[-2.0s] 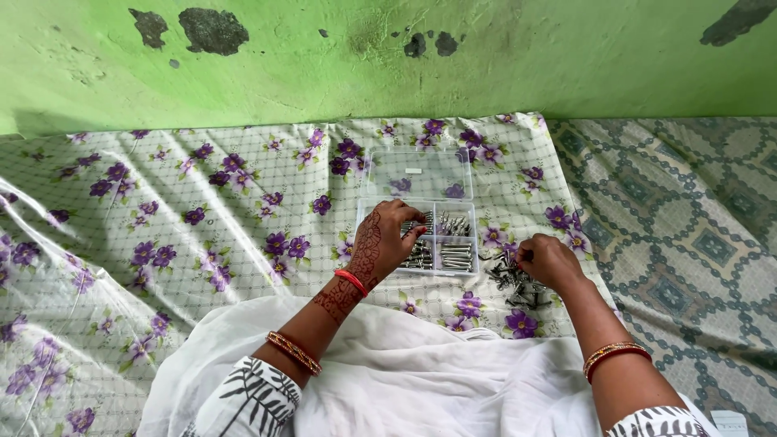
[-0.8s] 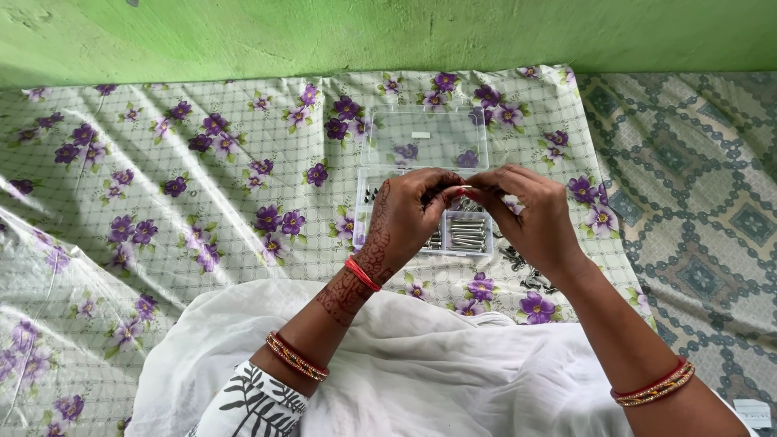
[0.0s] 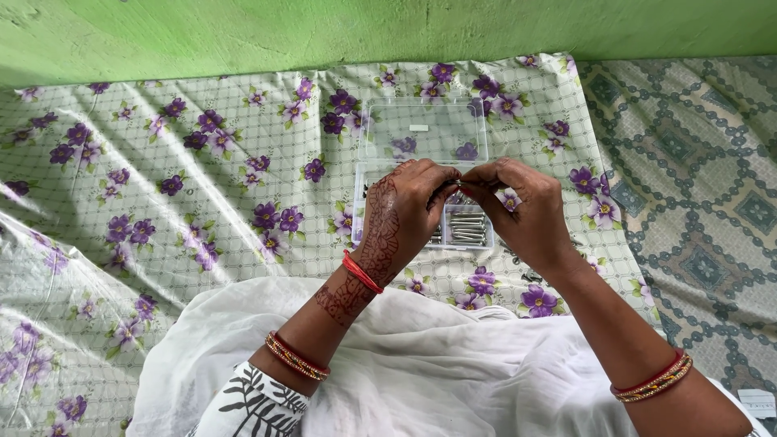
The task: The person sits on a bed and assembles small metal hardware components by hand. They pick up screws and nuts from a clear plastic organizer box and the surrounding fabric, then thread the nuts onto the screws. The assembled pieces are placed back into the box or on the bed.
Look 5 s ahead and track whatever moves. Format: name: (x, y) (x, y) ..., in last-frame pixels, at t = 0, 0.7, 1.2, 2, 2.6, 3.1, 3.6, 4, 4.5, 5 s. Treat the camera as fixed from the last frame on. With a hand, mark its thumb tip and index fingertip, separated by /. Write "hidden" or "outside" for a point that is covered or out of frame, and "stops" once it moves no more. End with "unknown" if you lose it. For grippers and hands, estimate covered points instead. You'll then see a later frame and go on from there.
left hand: (451, 190)/(454, 177) (456, 188)/(453, 178) (455, 186)/(453, 176) (410, 169)/(412, 169) (407, 176)/(407, 180) (416, 176)/(412, 184) (424, 201)/(420, 191) (447, 203)/(442, 192) (460, 192)/(465, 176) (454, 191)/(449, 181)
right hand: (466, 188)/(468, 179) (466, 185)/(469, 180) (468, 185)/(469, 176) (523, 147)/(524, 132) (551, 149)/(550, 135) (569, 197)/(566, 187) (532, 216)/(536, 219) (528, 218)/(531, 220) (472, 192)/(465, 183) (467, 188)/(467, 181)

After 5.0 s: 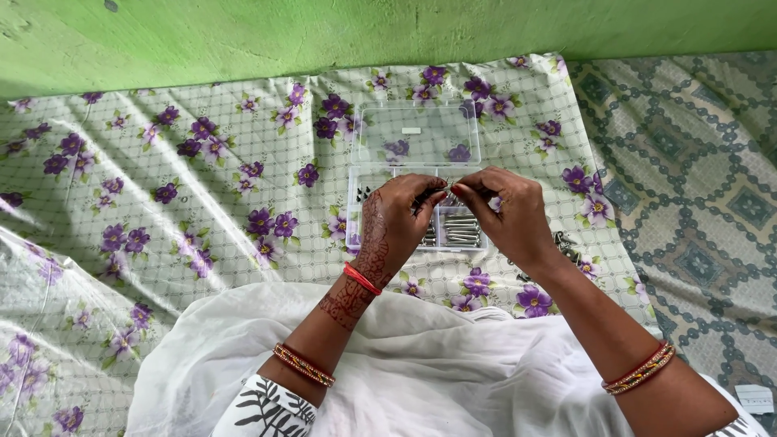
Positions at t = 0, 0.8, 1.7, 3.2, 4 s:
left hand: (445, 194)/(440, 185) (441, 196)/(439, 184) (440, 196)/(440, 183) (438, 196)/(437, 185) (398, 176)/(401, 183)
right hand: (456, 191)/(456, 184) (456, 192)/(456, 184) (455, 193)/(456, 184) (459, 189)/(461, 178) (542, 142)/(543, 127)

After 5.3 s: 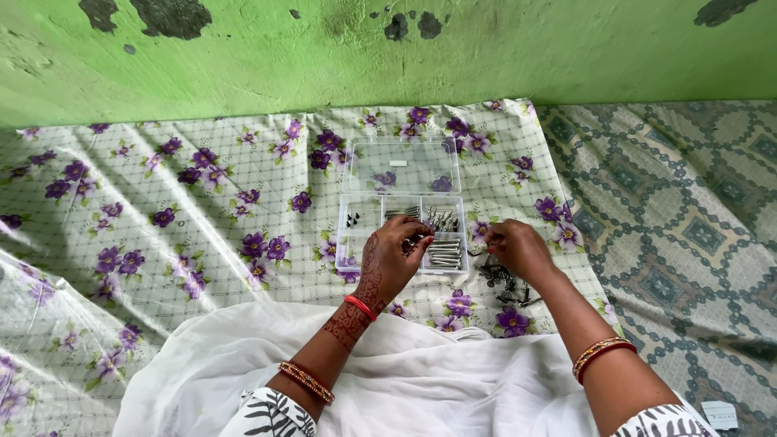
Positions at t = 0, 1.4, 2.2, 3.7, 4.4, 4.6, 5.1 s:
small metal screw: hidden (482, 221) (434, 218) (434, 212) stops
left hand: (432, 239)/(429, 233) (440, 232)/(435, 222) (426, 222)/(429, 211) (425, 220)/(426, 207) stops
right hand: (488, 244)/(486, 242) (489, 227)/(487, 222) (441, 222)/(440, 212) (442, 215)/(439, 208) stops

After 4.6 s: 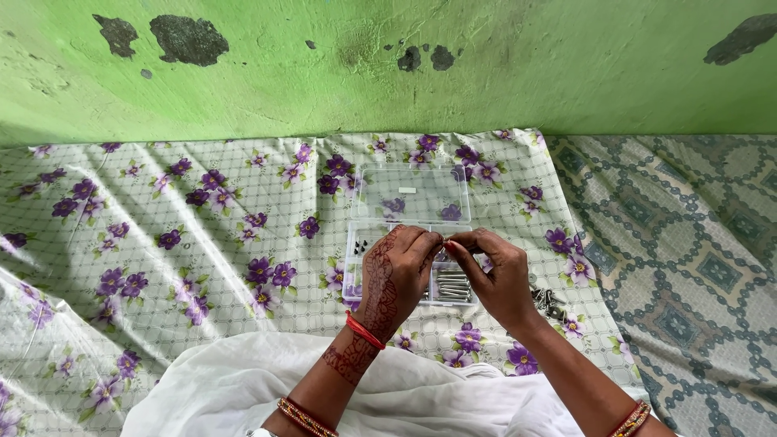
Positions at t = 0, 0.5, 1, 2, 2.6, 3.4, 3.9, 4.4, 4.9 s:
left hand: (435, 251)/(435, 237) (437, 251)/(436, 237) (436, 252)/(435, 238) (437, 252)/(439, 239) (439, 253)/(440, 240) (413, 238)/(420, 229) (394, 231)/(397, 231) (394, 236)/(395, 239) (396, 233)/(396, 242)
right hand: (451, 248)/(448, 242) (451, 247)/(449, 240) (450, 250)/(447, 240) (451, 252)/(450, 239) (454, 248)/(450, 239) (473, 234)/(468, 227) (509, 214)/(508, 201) (526, 209)/(524, 196) (539, 204)/(535, 193)

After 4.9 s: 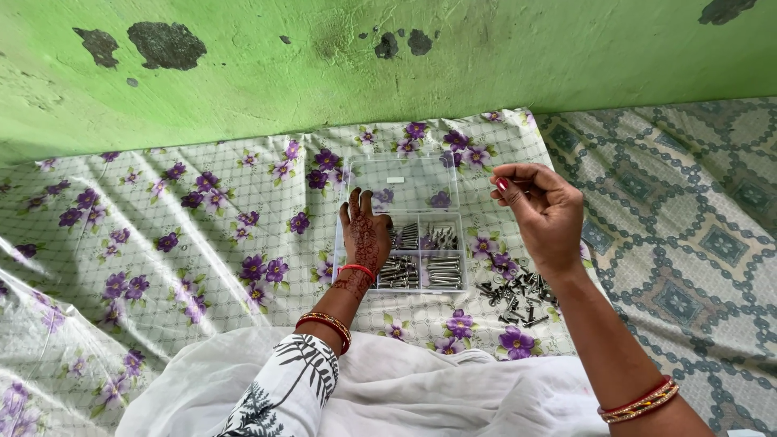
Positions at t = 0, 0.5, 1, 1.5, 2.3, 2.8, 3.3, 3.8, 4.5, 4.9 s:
small metal screw: hidden hidden hidden hidden hidden (478, 235) (417, 245) (416, 241) stops
left hand: (380, 222)/(381, 232) (377, 225)/(375, 217) (406, 265)/(406, 255) (418, 271)/(417, 265) (411, 262)/(410, 255) (423, 261)/(421, 247) (407, 255)/(411, 240) (406, 254)/(409, 239) stops
right hand: (505, 183)/(500, 171) (531, 265)/(532, 251) (525, 278)/(525, 263) (521, 300)/(535, 278) (509, 286)/(511, 271) (487, 235)/(485, 231) (425, 248)/(421, 239) stops

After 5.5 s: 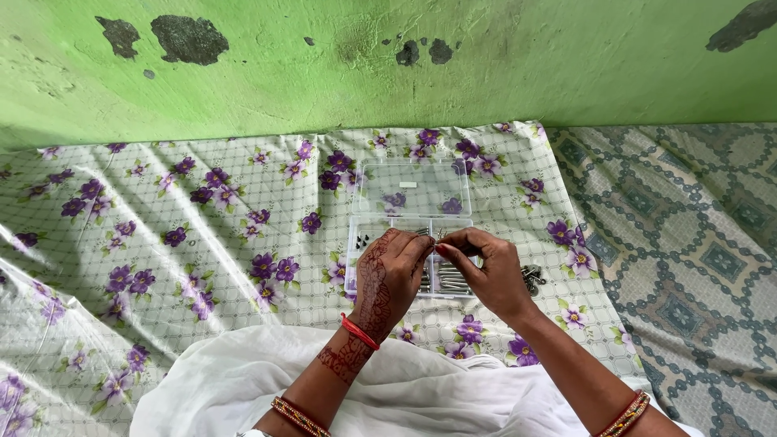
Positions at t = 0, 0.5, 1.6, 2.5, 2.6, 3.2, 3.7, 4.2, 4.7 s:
small metal screw: (435, 244) (434, 243) (432, 245) (455, 245) (446, 240) (406, 232) hidden hidden hidden
left hand: (425, 254)/(427, 239) (426, 252)/(425, 240) (426, 251)/(422, 242) (462, 310)/(452, 306) (461, 314)/(454, 310) (453, 313)/(449, 307) (452, 310)/(444, 307) (452, 308)/(447, 307) (457, 300)/(445, 296)
right hand: (442, 252)/(440, 243) (441, 252)/(439, 241) (440, 255)/(437, 243) (462, 252)/(463, 246) (449, 241)/(451, 237) (410, 233)/(409, 229) (404, 236)/(401, 237) (420, 235)/(403, 233) (489, 228)/(480, 212)

